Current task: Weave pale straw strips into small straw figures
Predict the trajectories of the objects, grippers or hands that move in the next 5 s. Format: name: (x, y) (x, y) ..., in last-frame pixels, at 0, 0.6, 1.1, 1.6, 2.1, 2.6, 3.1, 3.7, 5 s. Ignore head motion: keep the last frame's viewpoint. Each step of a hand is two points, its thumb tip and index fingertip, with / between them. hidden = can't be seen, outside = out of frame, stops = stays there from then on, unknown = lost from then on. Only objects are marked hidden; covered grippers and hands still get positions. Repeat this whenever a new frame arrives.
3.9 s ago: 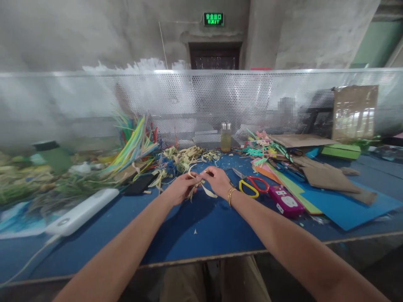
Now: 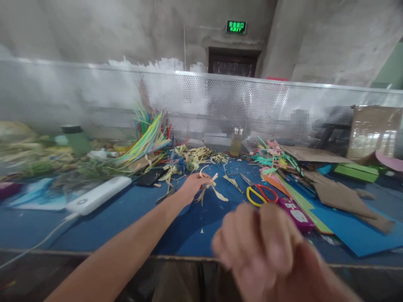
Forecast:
pale straw figure: (210, 183) (215, 195) (214, 199) (213, 204) (214, 201) (211, 185) (219, 168) (200, 176) (195, 197)
thin green string: hidden hidden hidden hidden (219, 163) (235, 152) (251, 151) (232, 160) (216, 176)
left hand: (213, 182)/(210, 182) (219, 197)/(217, 195) (216, 202)/(217, 199) (216, 207)/(217, 204) (217, 202)/(217, 199) (215, 186)/(212, 183) (223, 169)/(219, 167) (205, 176)/(202, 175) (200, 195)/(196, 196)

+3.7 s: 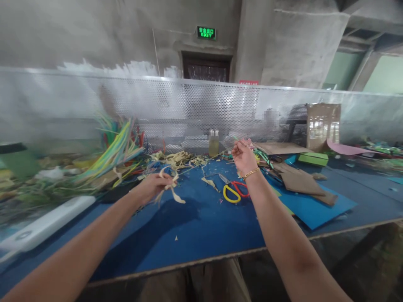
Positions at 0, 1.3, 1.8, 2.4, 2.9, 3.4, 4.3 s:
pale straw figure: (171, 183) (165, 205) (144, 206) (149, 186) (186, 181) (191, 185) (187, 183)
thin green string: (205, 162) (186, 180) (182, 176) (189, 193) (195, 171) (198, 171) (194, 168)
left hand: (176, 182)/(173, 181) (170, 203)/(167, 204) (150, 204)/(148, 204) (152, 182)/(156, 175) (188, 176)/(188, 175) (192, 180)/(191, 179) (188, 178)/(187, 177)
right hand: (234, 145)/(236, 143) (209, 154)/(208, 156) (218, 147)/(215, 149) (204, 156)/(207, 157) (195, 164)/(196, 166) (196, 162)/(198, 165) (202, 155)/(205, 159)

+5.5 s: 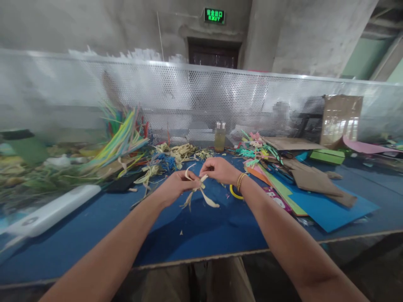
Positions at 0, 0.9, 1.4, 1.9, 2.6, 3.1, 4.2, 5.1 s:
pale straw figure: (200, 185) (200, 184) (199, 178) (199, 176) (190, 171) (195, 183) (195, 177) (191, 173)
thin green string: (201, 178) hidden hidden hidden (194, 183) hidden hidden (194, 181)
left hand: (202, 184)/(198, 184) (203, 183)/(197, 181) (203, 180)/(197, 168) (201, 178)/(199, 170) (193, 169)/(189, 166) (203, 183)/(196, 181) (197, 180)/(192, 179) (195, 171)/(185, 170)

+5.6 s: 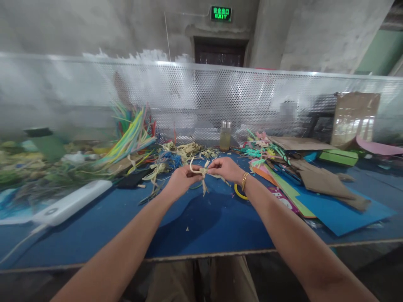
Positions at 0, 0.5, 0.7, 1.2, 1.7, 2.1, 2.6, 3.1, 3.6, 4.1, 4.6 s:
pale straw figure: (203, 172) (206, 177) (207, 179) (209, 183) (207, 186) (206, 189) (206, 192) stops
left hand: (205, 178)/(204, 172) (196, 172)/(197, 174) (194, 174)/(197, 176) (199, 170)/(202, 170) (206, 177)/(209, 179) (205, 179)/(210, 179) (211, 187)/(209, 183) (211, 182)/(206, 183) (210, 184)/(206, 185) (206, 186)/(204, 186) (207, 188)/(200, 180)
right hand: (207, 173)/(208, 173) (209, 177)/(210, 178) (210, 179)/(212, 180) (212, 181)/(212, 183) (210, 185)/(211, 184) (210, 187)/(211, 185) (214, 179)/(210, 178) (212, 181)/(201, 176) (220, 175)/(216, 176) (206, 187)/(204, 182) (207, 183)/(206, 184)

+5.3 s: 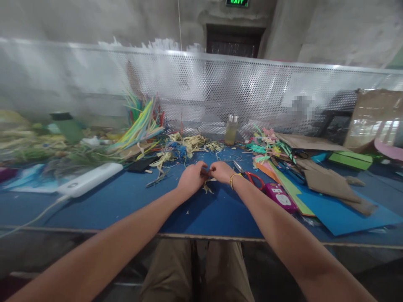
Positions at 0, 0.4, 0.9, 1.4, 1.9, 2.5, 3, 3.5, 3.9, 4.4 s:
left hand: (205, 178)/(208, 170) (205, 177)/(205, 175) (203, 177)/(206, 178) (202, 179)/(204, 180) (200, 179)/(206, 179) (203, 179)/(205, 181) (199, 179)/(204, 179) (202, 180)/(205, 183) (194, 183)/(198, 186) (195, 188)/(197, 191)

